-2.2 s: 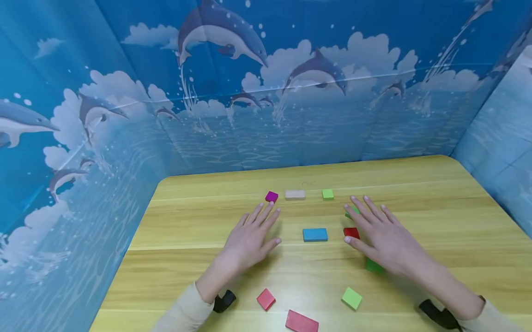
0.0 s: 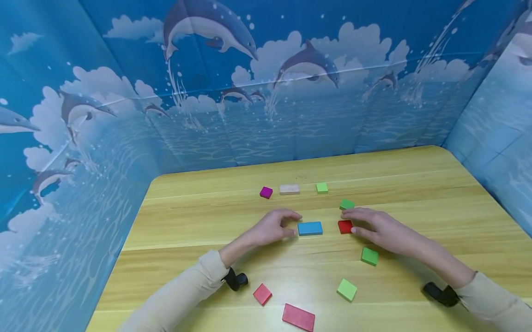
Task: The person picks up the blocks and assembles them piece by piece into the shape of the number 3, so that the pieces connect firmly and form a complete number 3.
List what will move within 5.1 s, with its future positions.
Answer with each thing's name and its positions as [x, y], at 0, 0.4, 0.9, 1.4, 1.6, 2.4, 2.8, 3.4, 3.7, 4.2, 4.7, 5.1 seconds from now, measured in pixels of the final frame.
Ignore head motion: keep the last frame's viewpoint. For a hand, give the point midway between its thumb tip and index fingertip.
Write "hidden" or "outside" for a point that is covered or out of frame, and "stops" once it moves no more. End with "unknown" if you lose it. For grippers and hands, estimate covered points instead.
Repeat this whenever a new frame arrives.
blue rectangular block: [310, 228] [310, 228] [310, 228] [310, 227] [309, 228] [292, 228] [283, 231] stops
dark red square block: [346, 226] [346, 226] [346, 226] [346, 226] [346, 226] [346, 226] [346, 226] [346, 226] [345, 226] [344, 226] [336, 224] [329, 223]
left hand: [308, 225] [311, 229] [315, 233] [315, 231] [314, 231] [297, 232] [288, 234] stops
right hand: [354, 224] [354, 226] [355, 226] [355, 226] [355, 226] [355, 227] [355, 226] [354, 227] [354, 227] [353, 227] [345, 225] [338, 224]

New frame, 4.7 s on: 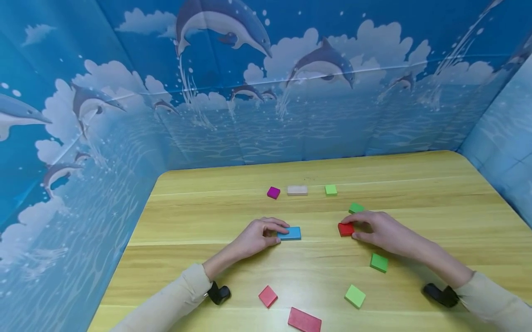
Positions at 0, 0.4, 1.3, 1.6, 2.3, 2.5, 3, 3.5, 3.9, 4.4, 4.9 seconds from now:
dark red square block: [346, 229] [338, 227] [317, 230] [313, 230] [307, 232] stops
right hand: [356, 230] [348, 228] [326, 231] [321, 231] [315, 234] [315, 233] [315, 234] [324, 234] [341, 240] [359, 246] [375, 254]

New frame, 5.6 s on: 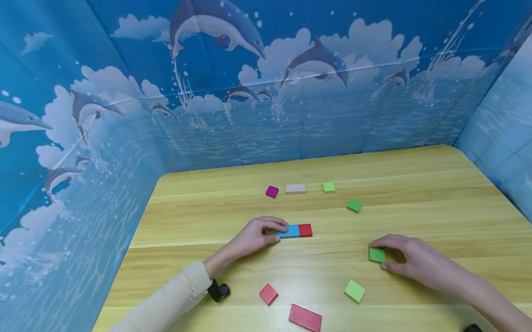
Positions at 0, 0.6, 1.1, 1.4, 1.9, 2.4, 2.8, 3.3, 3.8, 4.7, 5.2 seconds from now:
green square block: [377, 255] [364, 248] [346, 237] [335, 230] [322, 221] [311, 217] [306, 216] [304, 216] stops
right hand: [382, 257] [371, 249] [354, 237] [343, 231] [329, 222] [320, 219] [315, 218] [312, 218] [311, 218] [316, 217] [335, 215]

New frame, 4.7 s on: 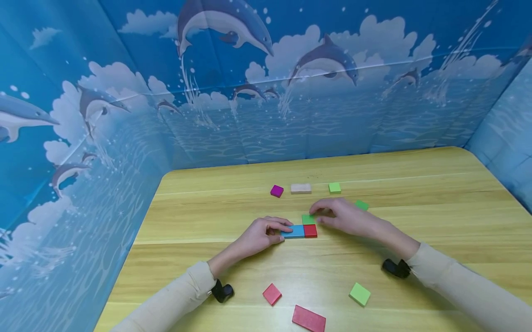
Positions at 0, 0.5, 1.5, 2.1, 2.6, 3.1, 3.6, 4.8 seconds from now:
green square block: [362, 206] [362, 206] [362, 207] [360, 209] [359, 212] [353, 217] [346, 223] [330, 239]
right hand: [321, 218] [341, 216] [368, 207] [367, 208] [368, 213] [363, 217] [356, 224] [340, 239]

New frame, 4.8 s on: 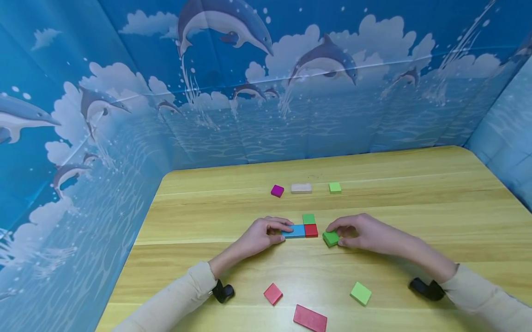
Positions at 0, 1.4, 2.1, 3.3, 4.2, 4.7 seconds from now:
green square block: [331, 238] [316, 249] [316, 246] [314, 243] stops
right hand: [341, 238] [325, 251] [326, 249] [324, 244] stops

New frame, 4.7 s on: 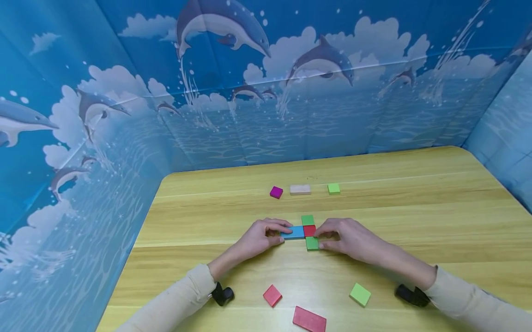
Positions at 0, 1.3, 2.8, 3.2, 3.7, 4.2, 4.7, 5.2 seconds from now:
lime green square block: [360, 294] [360, 294] [359, 295] [350, 289] [340, 282] [327, 271] [319, 264] [315, 263]
right hand: [324, 242] [345, 262] [366, 297] [358, 293] [348, 285] [335, 273] [326, 266] [324, 265]

